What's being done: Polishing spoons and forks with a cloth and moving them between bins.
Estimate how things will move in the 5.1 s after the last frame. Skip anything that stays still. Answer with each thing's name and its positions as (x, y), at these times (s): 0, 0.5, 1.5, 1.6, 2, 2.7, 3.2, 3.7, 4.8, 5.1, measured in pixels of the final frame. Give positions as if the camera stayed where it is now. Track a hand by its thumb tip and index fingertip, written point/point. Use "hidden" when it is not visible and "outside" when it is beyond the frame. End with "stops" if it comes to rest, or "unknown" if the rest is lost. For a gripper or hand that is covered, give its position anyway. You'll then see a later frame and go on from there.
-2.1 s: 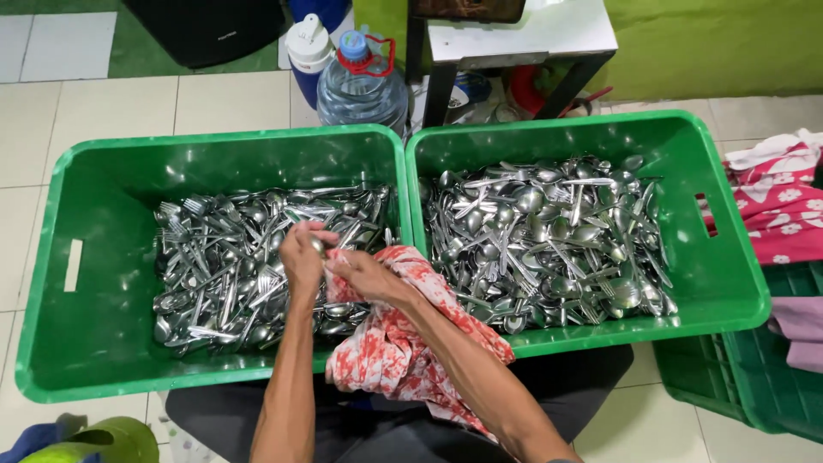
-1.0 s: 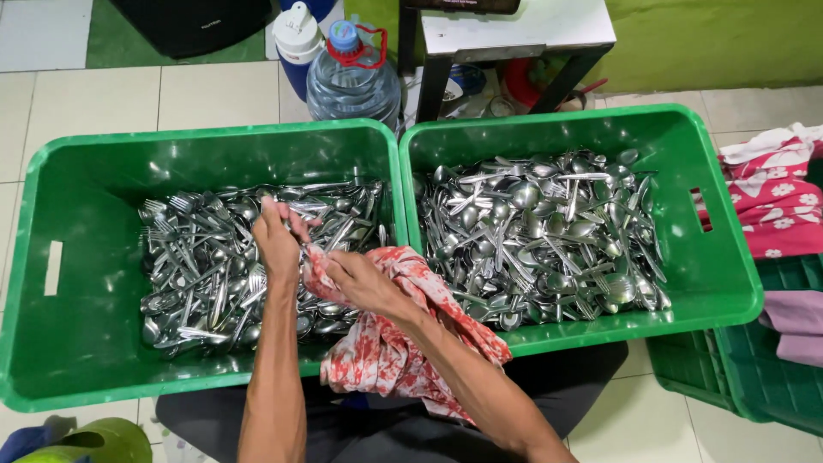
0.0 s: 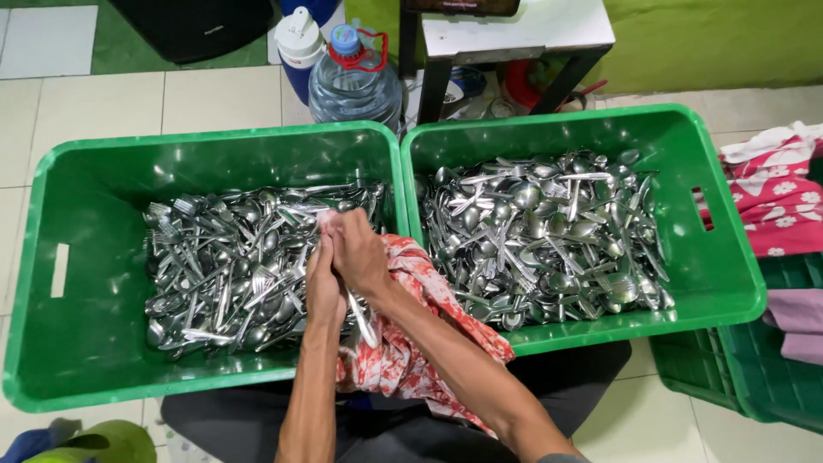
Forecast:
steel spoon: (351, 298) (329, 249) (330, 264) (337, 265) (307, 249) (329, 278) (317, 259) (258, 252) hidden hidden
left hand: (315, 236)/(338, 223) (291, 207)/(314, 195) (365, 263)/(349, 281) (367, 257)/(350, 278) (310, 243)/(337, 260) (330, 284)/(340, 281) (322, 260)/(317, 242) (217, 225)/(223, 221) (280, 248)/(281, 243) (289, 240)/(289, 233)
right hand: (332, 229)/(333, 225) (329, 253)/(321, 253) (390, 212)/(382, 192) (391, 211)/(388, 188) (403, 222)/(400, 214) (335, 256)/(332, 244) (326, 274)/(323, 271) (318, 322)/(332, 328) (329, 325)/(338, 327) (332, 320)/(345, 322)

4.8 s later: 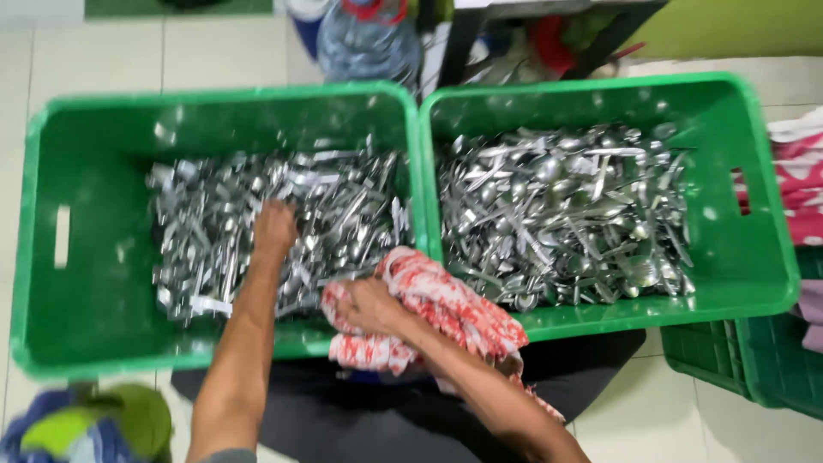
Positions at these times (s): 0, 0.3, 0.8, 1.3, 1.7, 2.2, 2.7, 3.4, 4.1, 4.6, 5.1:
steel spoon: hidden hidden (261, 211) (308, 228) (319, 225) (309, 235) (302, 241) (289, 264) (284, 238) (298, 240) (303, 246)
left hand: (293, 216)/(294, 210) (302, 208)/(301, 201) (270, 208)/(264, 214) (305, 234)/(308, 238) (304, 245)/(307, 248) (300, 234)/(300, 238) (284, 237)/(284, 242) (248, 237)/(248, 239) (235, 226)/(235, 231) (284, 221)/(285, 230) (273, 220)/(271, 223)
right hand: (341, 303)/(351, 305) (345, 298)/(358, 299) (365, 247)/(365, 263) (332, 236)/(320, 216) (365, 211)/(356, 184) (321, 237)/(311, 233) (335, 244)/(320, 235) (373, 234)/(357, 233) (380, 247)/(365, 234) (311, 260)/(302, 232) (341, 274)/(341, 272)

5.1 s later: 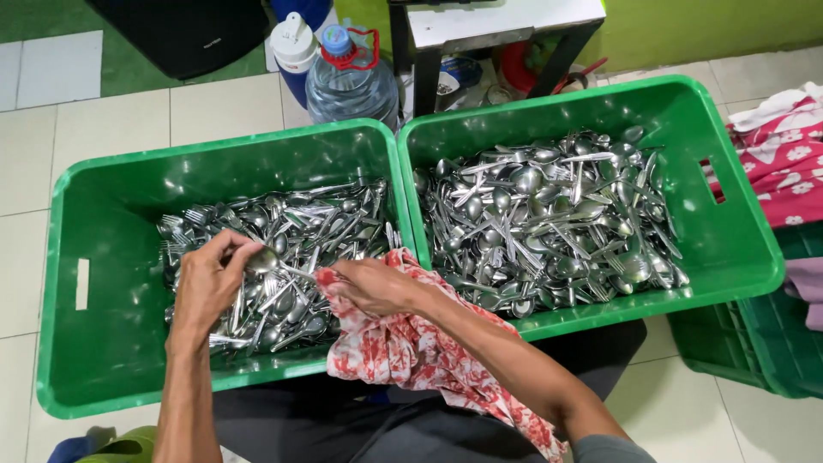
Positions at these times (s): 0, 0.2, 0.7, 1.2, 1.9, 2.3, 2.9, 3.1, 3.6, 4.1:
red and white floral cloth: (418, 341) (413, 340) (413, 334) (414, 341) (399, 332) (403, 333) (406, 335) (407, 332) (404, 325) (415, 335)
steel spoon: (293, 269) (295, 259) (329, 204) (303, 236) (325, 257) (325, 261) (321, 262) (329, 258) (316, 264) (347, 276)
left hand: (263, 247)/(262, 250) (264, 231)/(262, 234) (367, 290)/(365, 299) (310, 242)/(331, 236) (320, 276)/(337, 281) (320, 278)/(340, 284) (321, 280)/(333, 279) (323, 281)/(335, 280) (317, 283)/(319, 270) (311, 236)/(323, 223)
right hand: (330, 292)/(332, 290) (334, 279)/(335, 279) (353, 236)/(351, 232) (338, 277)/(341, 274) (333, 231)/(337, 230) (330, 236)/(334, 237) (327, 245)/(318, 234) (328, 230)/(319, 223) (350, 212)/(344, 203) (331, 251)/(343, 263)

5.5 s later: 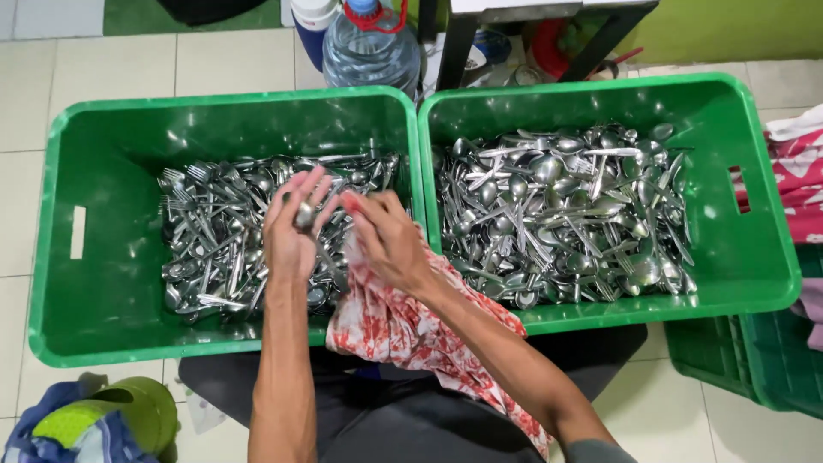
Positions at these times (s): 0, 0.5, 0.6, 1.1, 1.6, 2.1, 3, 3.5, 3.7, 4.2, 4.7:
steel spoon: (316, 231) (317, 230) (316, 238) (313, 250) (335, 256) (303, 154) (525, 170) (664, 180) stops
steel spoon: hidden hidden hidden hidden hidden hidden hidden hidden hidden (320, 208) (333, 193)
left hand: (294, 189)/(302, 175) (277, 201)/(289, 185) (263, 204)/(273, 190) (258, 184)/(280, 193) (305, 187)/(320, 199) (292, 176)/(294, 157) (304, 226)/(304, 228) (312, 218)/(307, 218) (309, 214)/(303, 216) (312, 238)/(324, 248) (332, 226)/(348, 235)
right hand: (354, 222)/(344, 204) (332, 249)/(315, 230) (342, 264)/(326, 247) (355, 259)/(353, 246) (346, 247)/(334, 256) (346, 284)/(356, 298) (409, 249)/(397, 239) (409, 254)/(398, 239) (406, 249)/(396, 231) (388, 229)/(401, 214) (390, 235)/(375, 217)

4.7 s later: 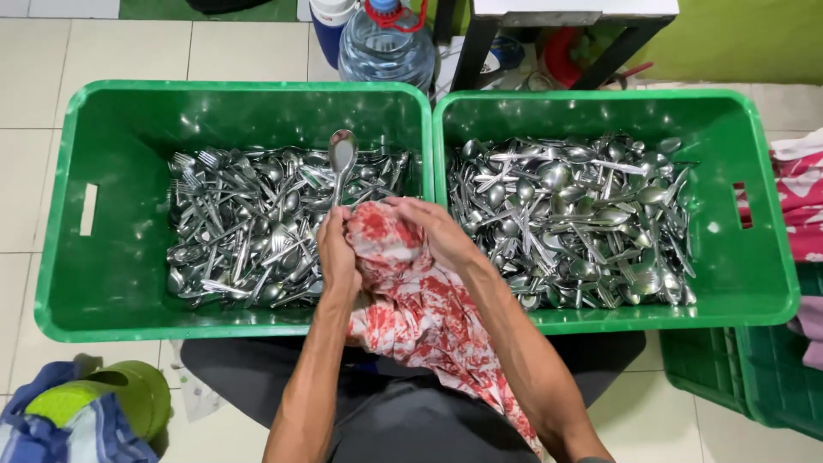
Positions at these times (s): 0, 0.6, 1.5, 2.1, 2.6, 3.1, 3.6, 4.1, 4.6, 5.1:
red and white floral cloth: (418, 302) (411, 295) (411, 312) (417, 310) (415, 309) (414, 314) (420, 315) (411, 317) stops
steel spoon: (339, 180) (298, 215) (338, 209) (352, 225) (346, 230) (350, 222) (355, 229) (324, 241) (327, 230) (325, 243)
left hand: (337, 212)/(352, 222) (301, 223)/(303, 238) (322, 240)/(336, 252) (338, 249)/(348, 267) (337, 249)/(344, 269) (333, 245)/(346, 258) (324, 246)/(334, 263) (306, 256)/(309, 272) (306, 252)/(310, 268) (294, 250)/(295, 274)
right hand: (396, 224)/(380, 205) (398, 188)/(411, 189) (352, 221)/(353, 194) (360, 207)/(366, 204) (370, 211)/(370, 193) (363, 218)/(358, 211) (343, 233)/(343, 233) (364, 208)/(361, 207) (365, 216)/(364, 207) (364, 239)/(345, 214)

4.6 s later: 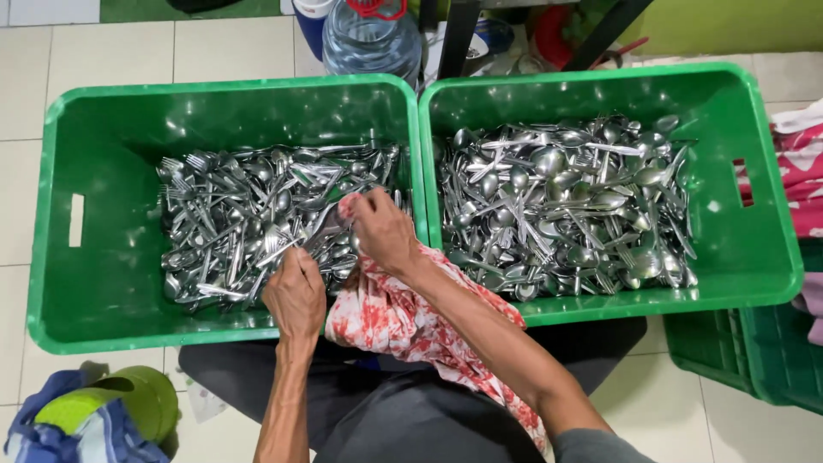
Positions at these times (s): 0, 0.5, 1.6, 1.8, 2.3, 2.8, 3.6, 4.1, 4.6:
red and white floral cloth: (411, 315) (412, 316) (420, 312) (421, 310) (422, 311) (418, 317) (411, 310) (416, 314) (413, 298)
steel spoon: (321, 229) (320, 242) (346, 239) (345, 234) (343, 231) (325, 228) (345, 214) (326, 244) (322, 224)
left hand: (301, 253)/(305, 268) (288, 251)/(291, 275) (371, 268)/(385, 283) (369, 271)/(380, 289) (320, 198)/(351, 193) (295, 187)/(330, 183) (326, 177)/(360, 175) (294, 195)/(318, 193) (312, 216)/(317, 217)
right hand: (360, 213)/(358, 204) (360, 237)/(338, 212) (337, 229)/(340, 227) (340, 230)/(343, 237) (343, 241)/(353, 265) (361, 266)/(366, 281) (343, 218)/(335, 209) (357, 269)/(352, 256) (339, 226)/(326, 202)

